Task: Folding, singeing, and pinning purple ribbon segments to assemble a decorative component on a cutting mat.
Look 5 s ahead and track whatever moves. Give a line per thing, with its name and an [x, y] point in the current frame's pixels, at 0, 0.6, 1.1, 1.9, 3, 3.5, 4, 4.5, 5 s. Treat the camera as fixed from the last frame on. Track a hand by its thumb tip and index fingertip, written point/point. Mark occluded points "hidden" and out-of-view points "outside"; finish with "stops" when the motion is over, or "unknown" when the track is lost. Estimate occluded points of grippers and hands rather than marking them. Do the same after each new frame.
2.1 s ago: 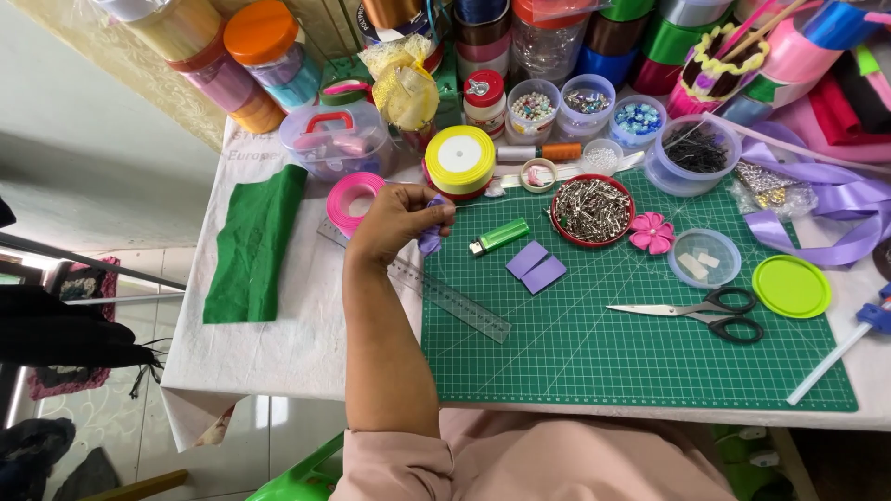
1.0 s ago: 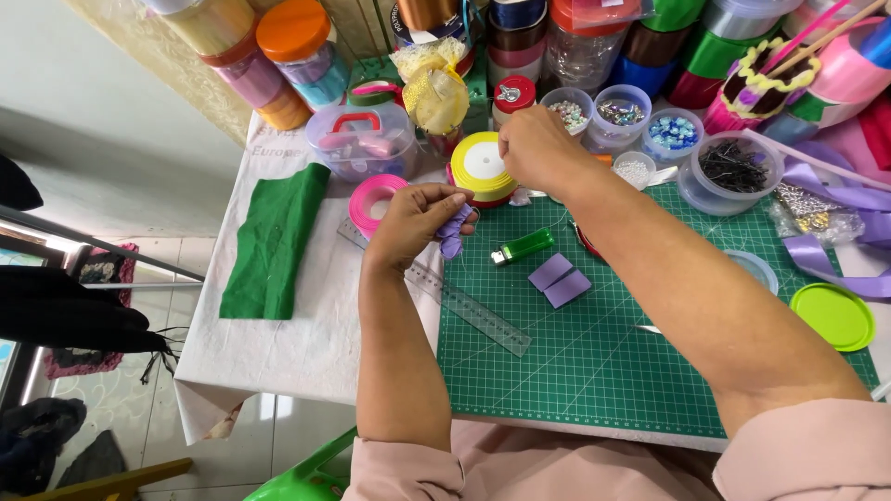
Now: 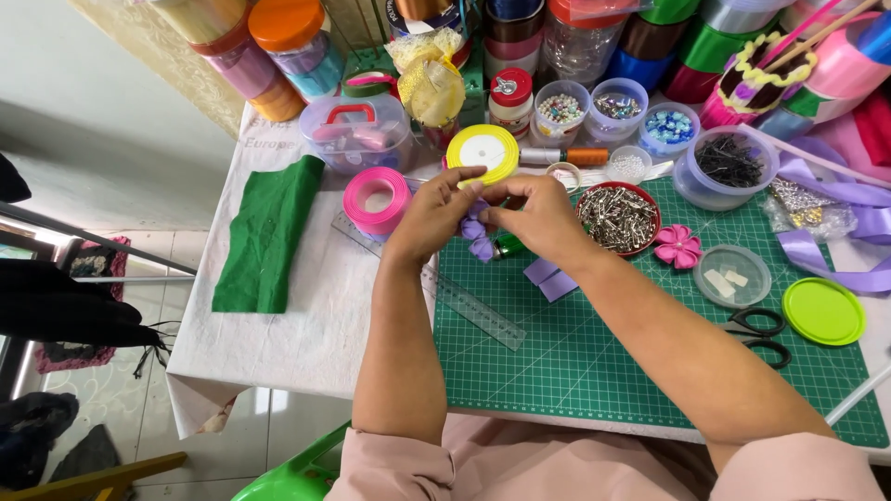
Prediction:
string of folded purple ribbon petals: [476, 232] [491, 211] [480, 220] [472, 233] stops
purple ribbon segment: [539, 271] [539, 271] [539, 271] [537, 274] [629, 181] [629, 189] [622, 170] [637, 195] [611, 189]
left hand: [478, 184]/[485, 171] [489, 198]/[473, 160] [480, 210]/[472, 171] [470, 217]/[475, 206] [614, 218]/[602, 145] [611, 199]/[603, 165] [601, 199]/[598, 196] [603, 199]/[606, 209] [596, 201]/[590, 199]
right hand: [472, 214]/[476, 200] [493, 190]/[493, 191] [503, 198]/[501, 185] [547, 271]/[533, 255] [623, 186]/[634, 166] [624, 182]/[644, 157] [601, 192]/[598, 191] [604, 200]/[614, 199] [600, 200]/[601, 195]

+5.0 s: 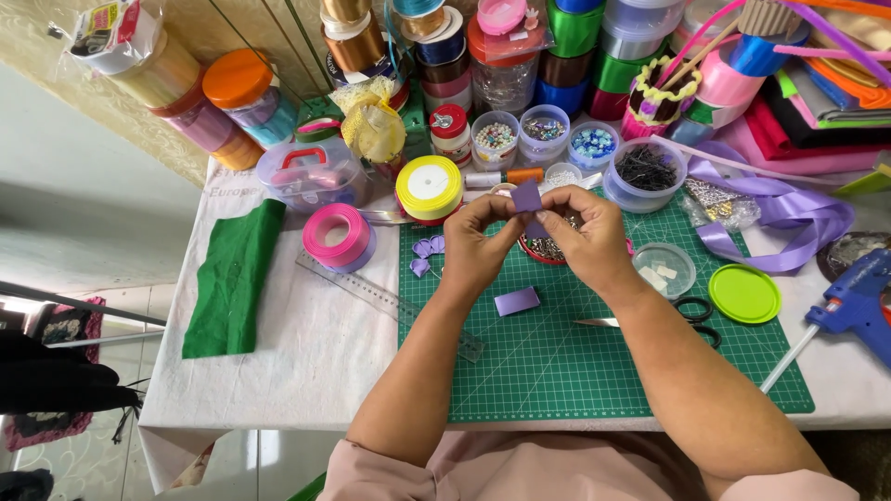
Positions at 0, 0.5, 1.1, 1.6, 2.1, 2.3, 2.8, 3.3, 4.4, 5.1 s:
purple ribbon segment: [529, 205] [535, 234] [505, 220] [512, 217] [510, 206] [520, 213] [530, 223] [530, 219] [507, 225] [507, 226]
left hand: [527, 216]/[522, 215] [524, 218]/[530, 229] [524, 227]/[518, 204] [529, 231]/[509, 180] [516, 216]/[493, 173] [524, 224]/[506, 186] [524, 235]/[518, 221] [517, 217]/[512, 208] [506, 212]/[503, 192] [505, 214]/[503, 192]
right hand: [530, 215]/[529, 210] [541, 211]/[544, 213] [534, 220]/[528, 214] [537, 206]/[525, 216] [542, 199]/[545, 182] [531, 220]/[540, 196] [527, 234]/[532, 210] [528, 217]/[527, 209] [523, 218]/[517, 218] [523, 216]/[517, 217]

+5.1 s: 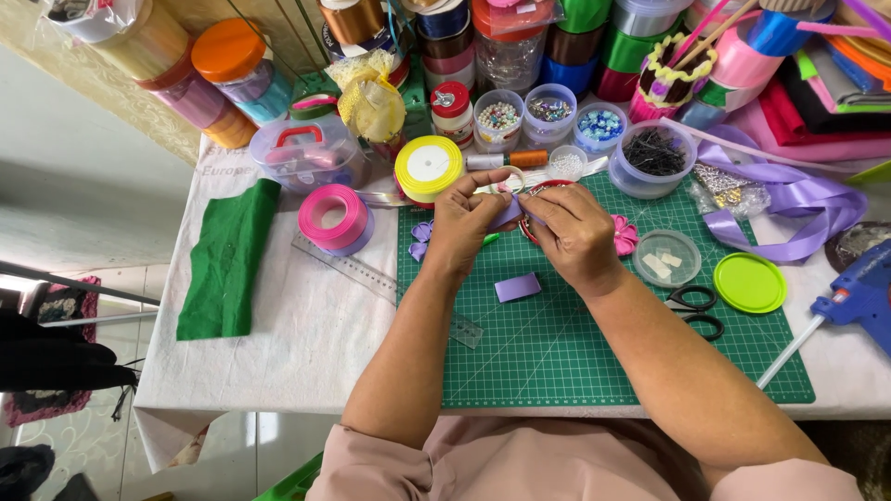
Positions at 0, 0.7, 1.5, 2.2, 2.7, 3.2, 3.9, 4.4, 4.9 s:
purple ribbon segment: [511, 210] [526, 213] [530, 212] [521, 226] [521, 225] [521, 232] [517, 199] [531, 190] [538, 189]
left hand: [509, 197]/[506, 174] [518, 197]/[500, 158] [521, 205]/[510, 166] [520, 211]/[516, 177] [515, 213]/[509, 176] [519, 219]/[518, 186] [504, 193]/[483, 165] [516, 195]/[489, 169] [520, 201]/[494, 167]
right hand: [527, 199]/[522, 200] [531, 199]/[520, 196] [523, 207]/[526, 209] [534, 221]/[532, 223] [528, 214]/[527, 216] [536, 215]/[532, 219] [526, 210]/[516, 199] [520, 205]/[524, 206] [524, 199]/[532, 200]

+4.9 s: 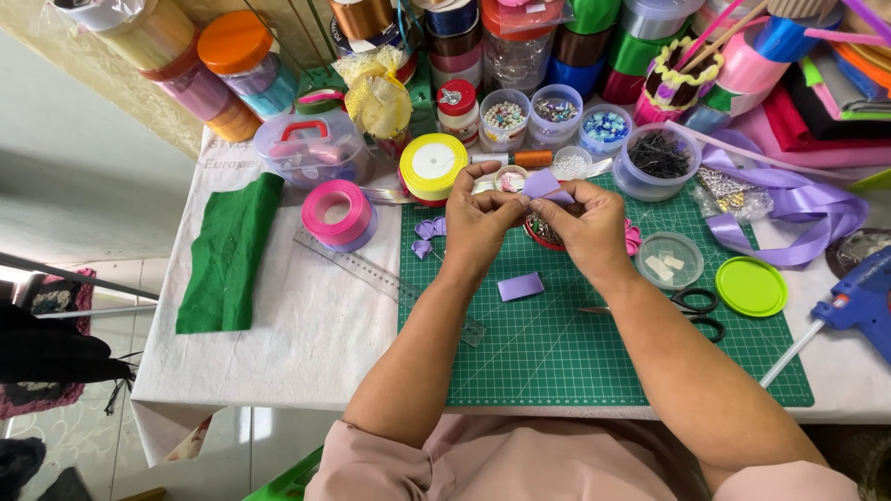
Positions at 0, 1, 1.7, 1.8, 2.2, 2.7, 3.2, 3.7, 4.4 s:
purple ribbon segment: [543, 188] [561, 179] [558, 180] [558, 179] [548, 185] [544, 185] [539, 181] [541, 184] [552, 193]
left hand: [524, 200]/[499, 166] [544, 199]/[492, 152] [537, 195]/[489, 152] [537, 192]/[493, 152] [530, 191]/[483, 153] [523, 191]/[475, 150] [520, 190]/[470, 154] [522, 192]/[471, 154] [527, 196]/[490, 152]
right hand: [529, 198]/[537, 199] [545, 184]/[550, 184] [540, 186]/[544, 188] [541, 187]/[545, 189] [545, 182]/[543, 190] [540, 186]/[546, 195] [540, 193]/[553, 201] [540, 192]/[561, 187] [539, 201]/[562, 172]

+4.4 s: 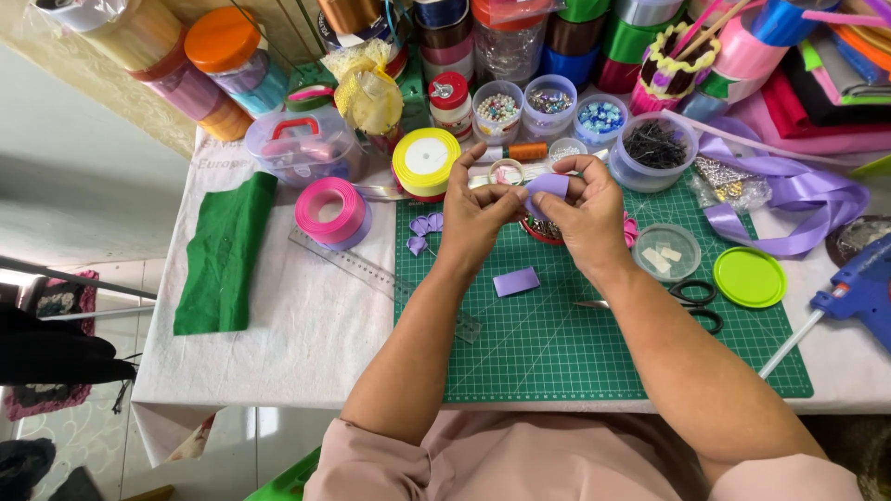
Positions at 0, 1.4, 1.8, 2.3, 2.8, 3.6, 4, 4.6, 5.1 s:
purple ribbon segment: [546, 189] [552, 191] [546, 190] [549, 190] [533, 215] [537, 232] [545, 235] [533, 217] [530, 197]
left hand: [520, 193]/[483, 149] [532, 186]/[531, 182] [520, 185]/[526, 194] [535, 187]/[536, 189] [539, 194]/[533, 195] [530, 216]/[534, 217] [541, 218]/[542, 218] [531, 198]/[529, 200] [521, 184]/[520, 192]
right hand: [532, 198]/[555, 168] [536, 190]/[570, 170] [530, 195]/[563, 175] [534, 195]/[567, 176] [533, 187]/[529, 186] [534, 201]/[529, 208] [540, 191]/[532, 199] [532, 194]/[531, 192] [517, 208]/[521, 202]

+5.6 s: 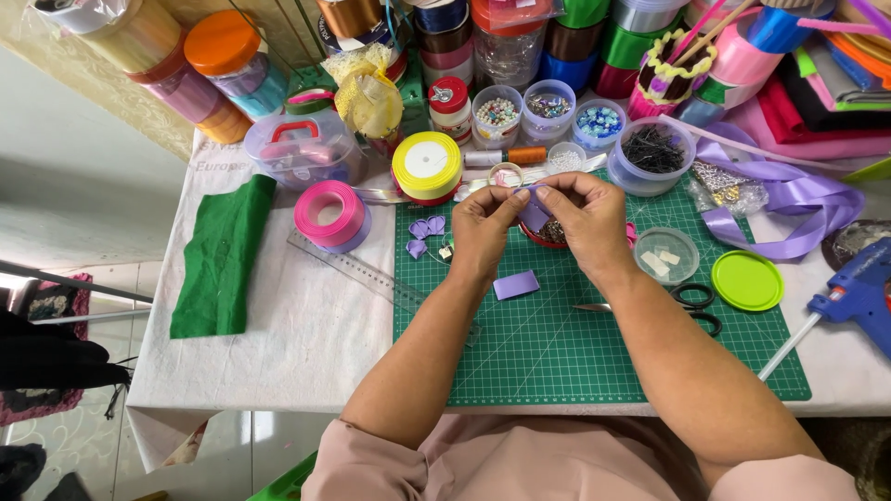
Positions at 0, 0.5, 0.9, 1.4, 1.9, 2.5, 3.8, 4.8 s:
left hand: [527, 192]/[523, 196] [527, 190]/[526, 198] [523, 185]/[522, 196] [520, 186]/[519, 194] [530, 191]/[530, 194] [541, 198]/[538, 201] [535, 201]/[539, 208] [542, 212]/[535, 195]
right hand: [535, 190]/[535, 184] [537, 191]/[532, 191] [537, 193]/[524, 192] [537, 194]/[524, 191] [530, 203]/[531, 185] [535, 215]/[541, 187] stops

